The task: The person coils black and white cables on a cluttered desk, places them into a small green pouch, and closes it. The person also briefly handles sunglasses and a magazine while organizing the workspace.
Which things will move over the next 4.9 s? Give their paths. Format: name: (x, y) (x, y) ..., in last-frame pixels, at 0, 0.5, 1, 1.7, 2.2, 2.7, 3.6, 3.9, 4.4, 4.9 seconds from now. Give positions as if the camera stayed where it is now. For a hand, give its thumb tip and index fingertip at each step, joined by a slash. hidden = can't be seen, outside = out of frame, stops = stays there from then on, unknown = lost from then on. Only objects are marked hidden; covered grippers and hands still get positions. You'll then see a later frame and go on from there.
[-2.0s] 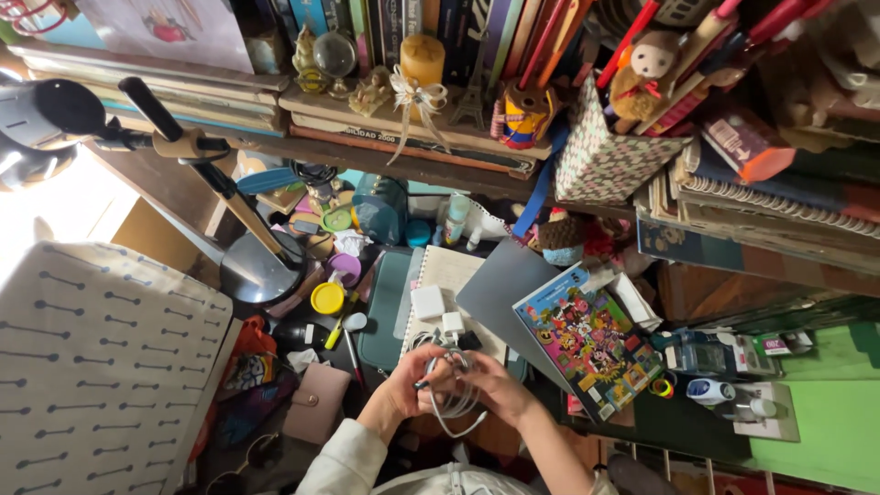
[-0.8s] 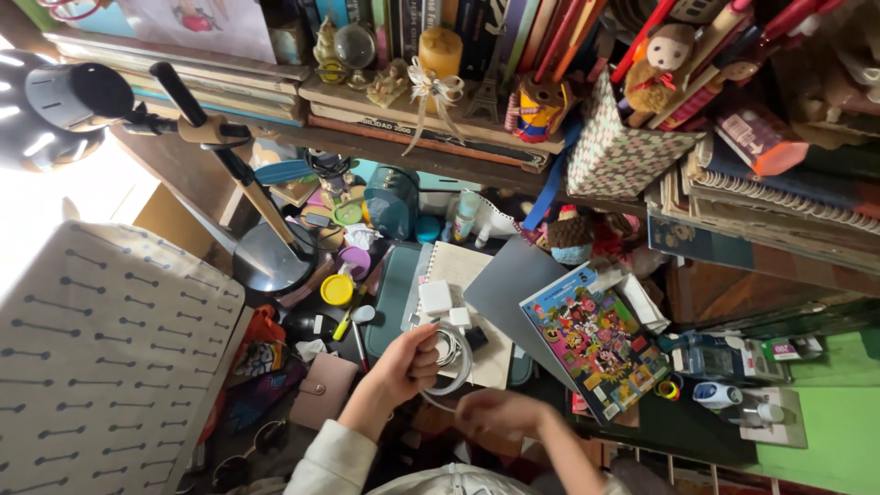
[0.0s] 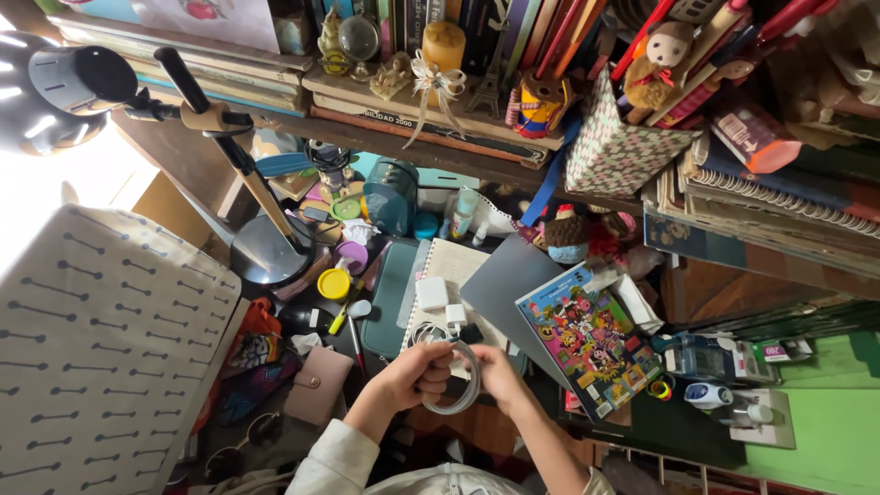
coiled white cable: (451, 378) (463, 382) (466, 399) (441, 355) (443, 303) (442, 294) (428, 297) stops
left hand: (452, 344)/(429, 363) (447, 335)/(446, 368) (457, 356)/(457, 383) (424, 350)/(429, 352) (422, 325)/(420, 317) (403, 343)/(408, 336) outside outside outside outside
right hand: (475, 350)/(458, 362) (469, 354)/(462, 352) (473, 351)/(460, 344) (463, 329)/(456, 329) (461, 278)/(458, 285) (457, 270)/(461, 272) (333, 357)/(326, 362) outside outside outside

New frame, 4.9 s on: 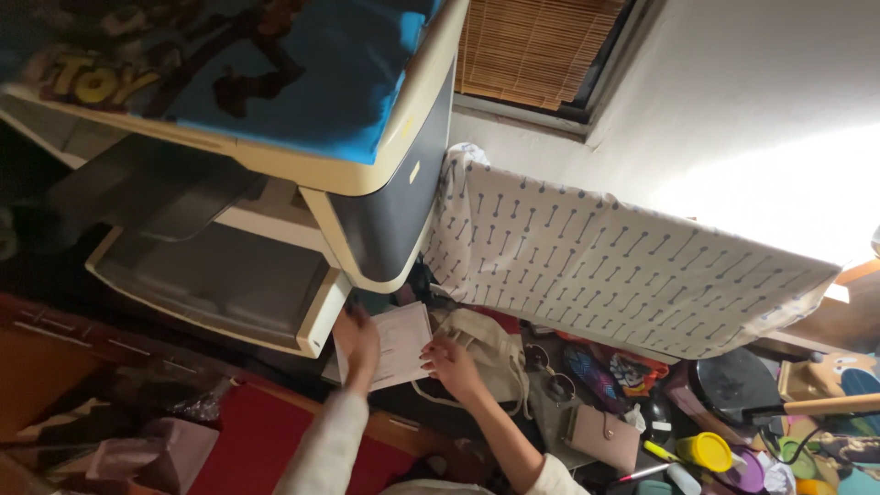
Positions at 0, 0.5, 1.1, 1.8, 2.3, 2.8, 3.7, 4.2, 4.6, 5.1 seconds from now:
small green zip pouch: (369, 301) (559, 405) outside outside outside outside outside outside outside outside
left hand: (358, 307)/(340, 292) (522, 441)/(514, 403) outside outside outside outside outside outside (699, 491)/(682, 494) (677, 492)/outside
right hand: (431, 349)/(423, 352) (564, 432)/(567, 421) outside outside outside outside outside outside outside outside

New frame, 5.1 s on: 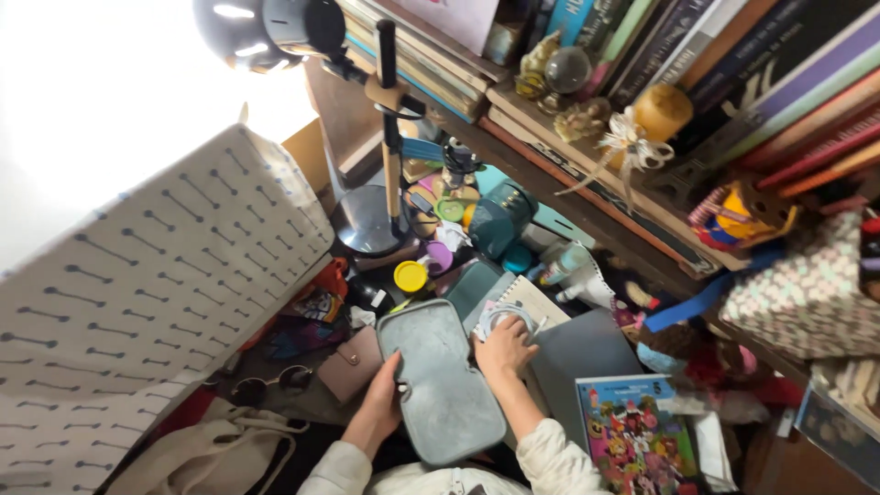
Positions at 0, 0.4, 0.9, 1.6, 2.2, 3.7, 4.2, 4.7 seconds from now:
coiled white cable: (506, 323) (501, 316) (466, 342) (466, 343) (476, 330) hidden hidden hidden
small green zip pouch: (440, 381) (452, 379) (472, 379) (470, 379) (487, 361) (531, 346) (514, 356) (535, 421)
left hand: (400, 352)/(416, 352) (409, 350)/(430, 352) (441, 340)/(461, 350) (451, 352)/(454, 347) (450, 352)/(469, 351) (478, 391)/(481, 390) (445, 345)/(463, 345) (493, 362)/(493, 373)
right hand: (471, 333)/(517, 316) (482, 328)/(508, 308) (444, 366)/(465, 332) (520, 363)/(527, 352) (511, 365)/(517, 358) (526, 346)/(512, 345) (512, 372)/(503, 360) (555, 438)/(530, 418)

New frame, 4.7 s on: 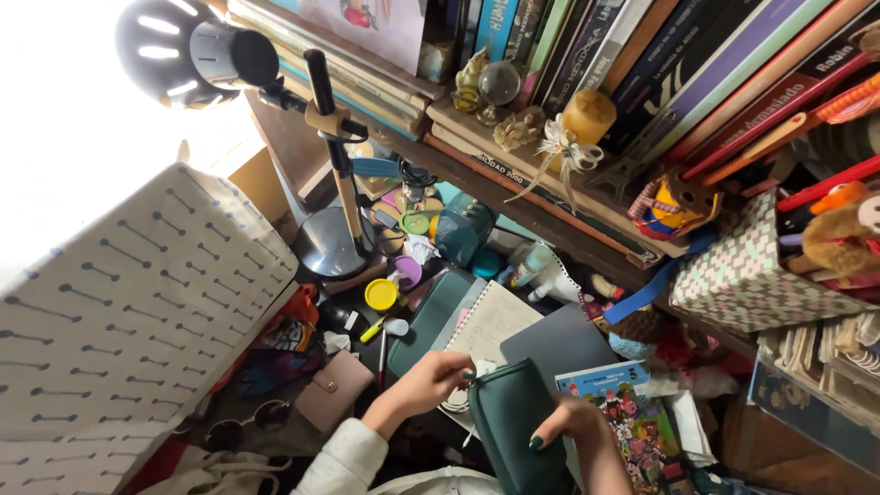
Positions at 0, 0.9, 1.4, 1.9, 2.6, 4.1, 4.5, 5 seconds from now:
small green zip pouch: (517, 424) (476, 425) (469, 431) (444, 419) (442, 431) (443, 450) (428, 451) (444, 394)
left hand: (468, 371)/(470, 381) (463, 370)/(473, 394) (459, 371)/(465, 391) (416, 363)/(437, 380) (425, 369)/(446, 376) (437, 399)/(452, 392) (403, 389)/(410, 395) (392, 392)/(404, 394)
right hand: (539, 438)/(513, 421) (479, 362)/(461, 372) (469, 353)/(462, 355) (489, 352)/(486, 356) (495, 349)/(483, 351) (488, 390)/(478, 406) (498, 398)/(487, 405) (459, 404)/(456, 390)

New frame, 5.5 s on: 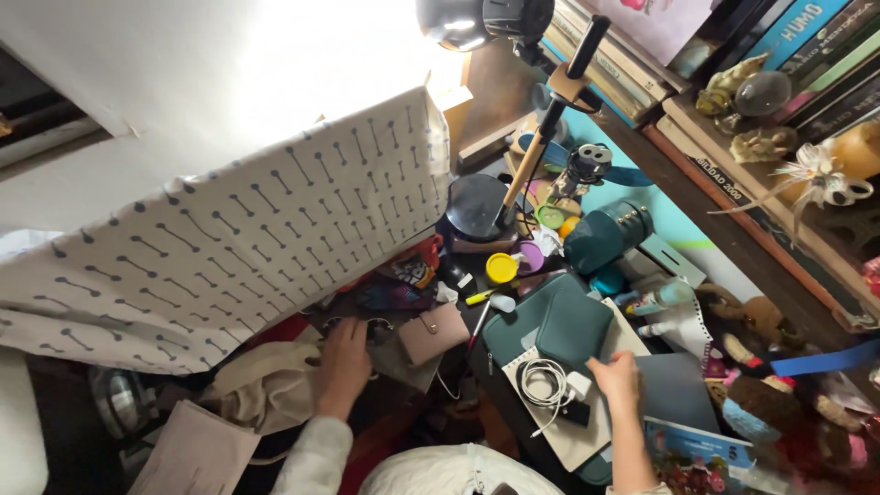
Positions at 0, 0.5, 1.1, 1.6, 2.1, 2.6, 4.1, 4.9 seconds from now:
dark clip-on sunglasses: (369, 330) (362, 323) (551, 373) (576, 388) (536, 330) (588, 325) (594, 342) (594, 342)
round wire-frame eyeglasses: hidden hidden (550, 380) (576, 395) (583, 398) (620, 416) (648, 394) (637, 387)
left hand: (362, 345)/(368, 325) (356, 325)/(361, 328) (540, 382)/(536, 390) (572, 399)/(561, 400) (534, 343)/(536, 339) (579, 336)/(579, 334) (620, 400)/(624, 380) (376, 312)/(384, 278)
right hand: (586, 356)/(613, 354) (591, 361)/(594, 357) (549, 381)/(545, 370) (562, 395)/(566, 379) (589, 393)/(589, 382) (624, 409)/(628, 402) (631, 401)/(636, 395) (620, 399)/(615, 385)

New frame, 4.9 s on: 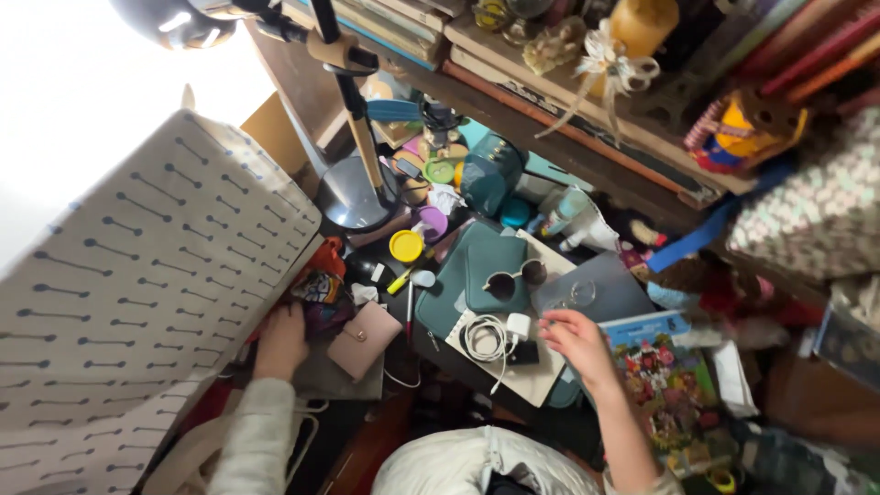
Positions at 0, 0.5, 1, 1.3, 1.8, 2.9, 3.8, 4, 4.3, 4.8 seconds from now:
dark patterned glasses case: (319, 319) (380, 360) (489, 356) (530, 376) (571, 380) (682, 372) stops
white cleaning cloth: hidden hidden hidden hidden hidden (623, 380) (573, 346) (574, 345) (580, 370) (591, 383)
colorful cartoon magazine: (664, 386) (664, 386) (664, 386) (664, 386) (664, 386) (664, 386) (664, 386) (664, 386) (658, 399) (637, 395)
left hand: (301, 343)/(296, 307) (340, 359)/(360, 334) (485, 362)/(485, 340) (518, 375)/(526, 355) (539, 369)/(536, 354) (631, 369)/(607, 338) (565, 356)/(568, 345) (566, 355)/(569, 344) (575, 371)/(573, 364) (586, 380)/(590, 374)
right hand: (552, 329)/(545, 316) (457, 355)/(439, 365) (485, 390)/(497, 348) (551, 405)/(537, 373) (562, 391)/(575, 393) (634, 398)/(644, 374) (742, 373)/(747, 376) (764, 395)/(767, 395) (710, 388)/(720, 378) (650, 379)/(685, 360)

